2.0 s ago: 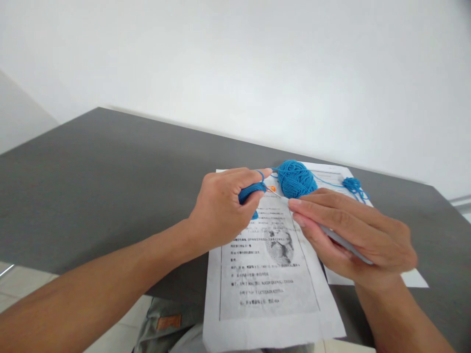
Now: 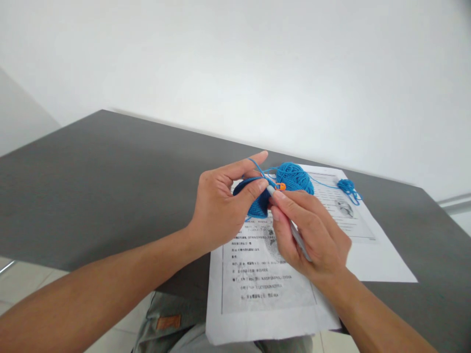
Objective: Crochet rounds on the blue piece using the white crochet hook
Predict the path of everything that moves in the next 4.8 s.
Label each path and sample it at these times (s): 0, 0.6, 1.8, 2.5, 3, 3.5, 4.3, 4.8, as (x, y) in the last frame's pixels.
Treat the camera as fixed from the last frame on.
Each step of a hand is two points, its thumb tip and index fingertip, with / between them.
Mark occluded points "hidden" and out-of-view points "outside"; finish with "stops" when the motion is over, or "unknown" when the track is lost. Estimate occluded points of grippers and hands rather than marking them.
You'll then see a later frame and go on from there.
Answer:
white crochet hook: (289, 224) (304, 209) (206, 198) outside hidden hidden hidden (376, 305)
blue crochet piece: (253, 198) (257, 195) (235, 178) outside hidden hidden hidden (302, 267)
blue yarn ball: (294, 180) (294, 180) (294, 180) (292, 185) (298, 180) (285, 176) stops
left hand: (262, 181)/(273, 169) (278, 173)/(271, 165) (242, 149)/(239, 139) unknown
right hand: (271, 213)/(268, 192) (272, 198)/(273, 183) (252, 188)/(246, 197) (301, 123)/(300, 132) outside/(388, 50) (286, 278)/(289, 248) unknown

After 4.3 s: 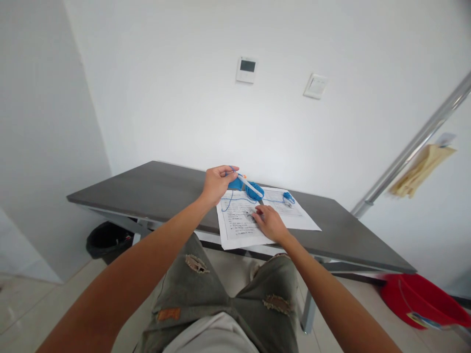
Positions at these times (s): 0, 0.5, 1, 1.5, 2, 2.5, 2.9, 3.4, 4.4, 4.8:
white crochet hook: (248, 184) (256, 184) (259, 172) (255, 179) (254, 171) (255, 174) (250, 180) (251, 178) (250, 186) (251, 187)
blue crochet piece: (235, 183) (244, 183) (248, 175) (244, 181) (242, 177) (243, 179) (241, 177) (240, 177) (238, 181) (239, 182)
left hand: (237, 167)/(236, 165) (250, 176)/(249, 177) (251, 172)/(251, 169) (249, 174)/(248, 169) (247, 171)/(245, 164) (249, 173)/(247, 166) (247, 170)/(245, 166) (246, 171)/(245, 166) (244, 176)/(242, 168) (244, 178)/(243, 169)

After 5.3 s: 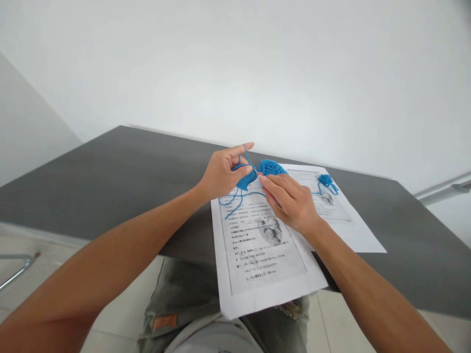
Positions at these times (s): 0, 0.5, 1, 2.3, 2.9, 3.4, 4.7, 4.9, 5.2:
white crochet hook: (265, 183) (263, 183) (259, 183) (292, 179) (286, 178) (271, 190) (284, 184) (285, 185) (285, 188)
blue crochet piece: (245, 177) (247, 180) (243, 180) (247, 185) (254, 180) (252, 178) (242, 180) (241, 180) (238, 182)
left hand: (253, 172)/(254, 145) (253, 171)/(253, 144) (248, 173)/(256, 153) (259, 179)/(267, 161) (264, 170)/(263, 151) (264, 167)/(262, 149) (258, 169)/(261, 156) (258, 171)/(262, 158) (256, 175)/(261, 162)
right hand: (265, 190)/(257, 178) (267, 195)/(260, 183) (269, 196)/(260, 187) (287, 175)/(283, 174) (280, 170)/(273, 169) (263, 185)/(258, 169) (271, 191)/(271, 171) (273, 192)/(271, 174) (273, 194)/(270, 176)

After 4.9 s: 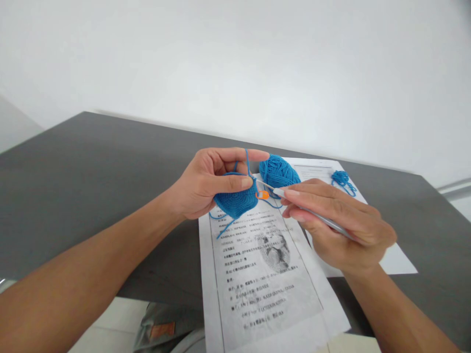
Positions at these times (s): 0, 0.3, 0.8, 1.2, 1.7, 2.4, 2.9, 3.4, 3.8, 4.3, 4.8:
white crochet hook: (311, 211) (312, 215) (312, 219) (273, 205) (309, 219) (302, 192) (304, 193) (306, 195) (320, 199) (327, 202) (327, 204)
blue crochet piece: (235, 196) (232, 198) (227, 200) (225, 199) (225, 201) (257, 201) (258, 202) (256, 203) (254, 203) (252, 203) (251, 200)
left hand: (263, 183)/(269, 159) (259, 189)/(267, 164) (255, 197)/(264, 177) (251, 198)/(260, 177) (253, 197)/(260, 183) (282, 196)/(278, 174) (279, 199)/(275, 172) (275, 198)/(269, 158) (271, 198)/(270, 159) (271, 196)/(271, 160) (266, 192)/(271, 159)
right hand: (286, 214)/(290, 194) (286, 216)/(287, 198) (287, 217)/(285, 203) (280, 220)/(269, 207) (286, 221)/(284, 207) (298, 187)/(288, 180) (301, 189)/(290, 179) (300, 191)/(293, 181) (307, 197)/(301, 187) (309, 199)/(306, 189) (307, 200)/(305, 189)

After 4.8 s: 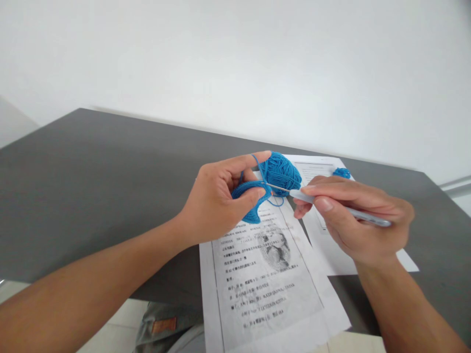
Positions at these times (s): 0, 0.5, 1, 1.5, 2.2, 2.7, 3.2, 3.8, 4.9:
white crochet hook: (333, 206) (326, 212) (303, 218) (308, 211) (299, 219) (277, 198) (274, 200) (334, 207) (306, 198)
blue crochet piece: (251, 200) (249, 193) (252, 194) (256, 197) (248, 197) (244, 191) (238, 187) (240, 194) (256, 193)
left hand: (267, 192)/(272, 157) (255, 184)/(270, 180) (260, 187)/(274, 161) (278, 186)/(272, 156) (275, 178)/(270, 147) (268, 180)/(261, 153) (252, 182)/(260, 165) (260, 188)/(268, 174) (273, 177)/(274, 172)
right hand: (311, 201)/(309, 190) (297, 209)/(298, 193) (279, 207)/(262, 196) (285, 202)/(280, 188) (276, 212)/(271, 198) (281, 216)/(271, 200) (284, 217)/(272, 205) (310, 200)/(309, 188) (294, 182)/(286, 188)

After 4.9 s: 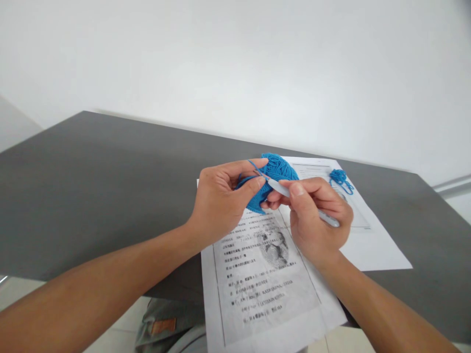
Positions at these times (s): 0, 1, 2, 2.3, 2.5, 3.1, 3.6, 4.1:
white crochet hook: (299, 199) (304, 211) (282, 206) (311, 215) (308, 216) (282, 211) (321, 210) (296, 196)
blue crochet piece: (255, 194) (245, 194) (232, 197) (232, 199) (231, 199) (229, 202) (234, 204) (253, 204)
left hand: (270, 180)/(270, 175) (267, 178)/(265, 157) (251, 190)/(257, 180) (252, 194)/(256, 182) (251, 195)/(256, 183) (248, 196)/(251, 191) (254, 199)/(256, 193) (275, 197)/(267, 185)
right hand: (289, 184)/(281, 190) (281, 207)/(284, 187) (283, 218)/(274, 209) (284, 213)/(280, 199) (281, 213)/(276, 201) (285, 221)/(277, 211) (305, 203)/(299, 195) (289, 189)/(282, 183)

